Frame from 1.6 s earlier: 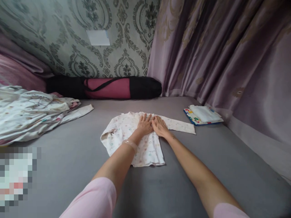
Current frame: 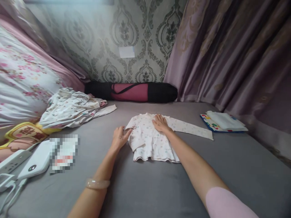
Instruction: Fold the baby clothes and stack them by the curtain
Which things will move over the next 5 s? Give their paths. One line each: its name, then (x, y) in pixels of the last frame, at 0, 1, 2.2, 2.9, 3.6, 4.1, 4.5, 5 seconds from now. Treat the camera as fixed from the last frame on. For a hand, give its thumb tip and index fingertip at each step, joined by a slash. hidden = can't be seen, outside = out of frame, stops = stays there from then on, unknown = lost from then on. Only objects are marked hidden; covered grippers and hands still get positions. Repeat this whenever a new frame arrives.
left hand: (130, 131)/(125, 128) (129, 134)/(125, 137) (111, 130)/(108, 131) (102, 117)/(102, 117) (99, 122)/(97, 121) (138, 118)/(138, 115) (131, 123)/(129, 119) (109, 123)/(107, 119)
right hand: (153, 120)/(156, 116) (138, 121)/(140, 117) unknown

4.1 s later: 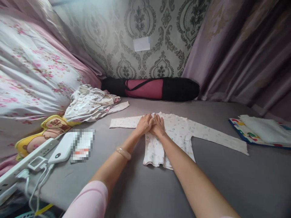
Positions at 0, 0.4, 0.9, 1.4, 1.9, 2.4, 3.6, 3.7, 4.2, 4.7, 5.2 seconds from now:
left hand: (151, 118)/(150, 114) (142, 122)/(141, 117) (122, 120)/(120, 116) (115, 120)/(113, 116) (131, 142)/(130, 141) (147, 170)/(145, 163) (141, 156)/(146, 155) (139, 156)/(144, 159) (135, 157)/(140, 162) (205, 180)/(200, 174) (204, 171)/(200, 174)
right hand: (148, 123)/(151, 116) (150, 121)/(150, 115) (150, 121)/(151, 115) (149, 121)/(150, 116) (184, 138)/(181, 139) (197, 182)/(194, 176) (201, 169)/(191, 167) (204, 168)/(194, 171) (206, 173)/(197, 175) (195, 138)/(190, 137) (195, 135)/(191, 135)

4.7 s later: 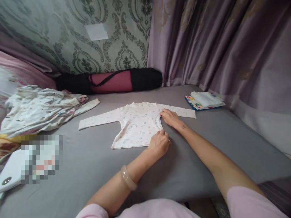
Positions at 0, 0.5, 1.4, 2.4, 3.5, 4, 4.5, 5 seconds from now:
left hand: (171, 143)/(168, 140) (170, 137)/(168, 140) (181, 151)/(174, 149) (115, 121)/(117, 125) (119, 119)/(118, 122) (119, 121)/(120, 120) (123, 136)/(127, 132) (123, 155)/(126, 145)
right hand: (163, 116)/(160, 116) (163, 114)/(161, 115) (143, 117)/(143, 110) (159, 160)/(151, 145) (120, 145)/(121, 145) (119, 144)/(119, 146) (128, 120)/(125, 118) (126, 124)/(127, 116)

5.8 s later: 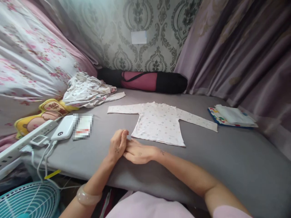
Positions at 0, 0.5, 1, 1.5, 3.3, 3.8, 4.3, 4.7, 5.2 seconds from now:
left hand: (125, 132)/(128, 134) (150, 124)/(150, 118) (148, 128)/(147, 119) (146, 129)/(146, 120) (177, 120)/(177, 110) (177, 120)/(178, 108) (178, 118)/(177, 109) (171, 109)/(169, 104) (148, 102)/(149, 105)
right hand: (125, 153)/(117, 149) (152, 125)/(152, 118) (166, 130)/(165, 122) (177, 135)/(173, 126) unknown

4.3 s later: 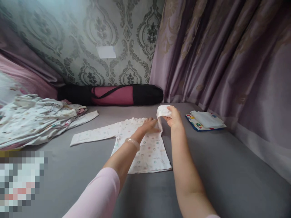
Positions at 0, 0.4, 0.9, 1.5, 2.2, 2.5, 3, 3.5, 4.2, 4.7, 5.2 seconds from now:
left hand: (160, 132)/(158, 122) (150, 124)/(148, 118) (125, 120)/(127, 122) (126, 125)/(124, 119) (129, 129)/(131, 122) (133, 129)/(130, 124) (133, 129)/(128, 124) (129, 126)/(127, 121) (77, 138)/(67, 139) (78, 137)/(74, 139) (74, 116)/(72, 117)
right hand: (166, 107)/(167, 107) (164, 108)/(166, 107) (139, 115)/(139, 116) (140, 121)/(138, 121) (131, 129)/(132, 123) (139, 128)/(143, 121) (147, 125)/(152, 120) (145, 124)/(149, 118) (117, 132)/(121, 125) stops

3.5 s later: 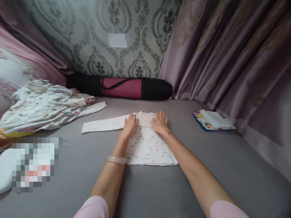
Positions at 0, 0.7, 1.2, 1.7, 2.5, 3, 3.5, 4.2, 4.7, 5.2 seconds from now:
left hand: (137, 119)/(135, 115) (87, 126)/(78, 127) (88, 126)/(84, 127) (88, 105)/(85, 106) (136, 104)/(136, 107) (132, 106)/(135, 106) (130, 122)/(133, 115) (127, 123)/(130, 116) (136, 116)/(137, 113) (138, 121)/(134, 116)
right hand: (154, 119)/(157, 113) (126, 124)/(130, 117) stops

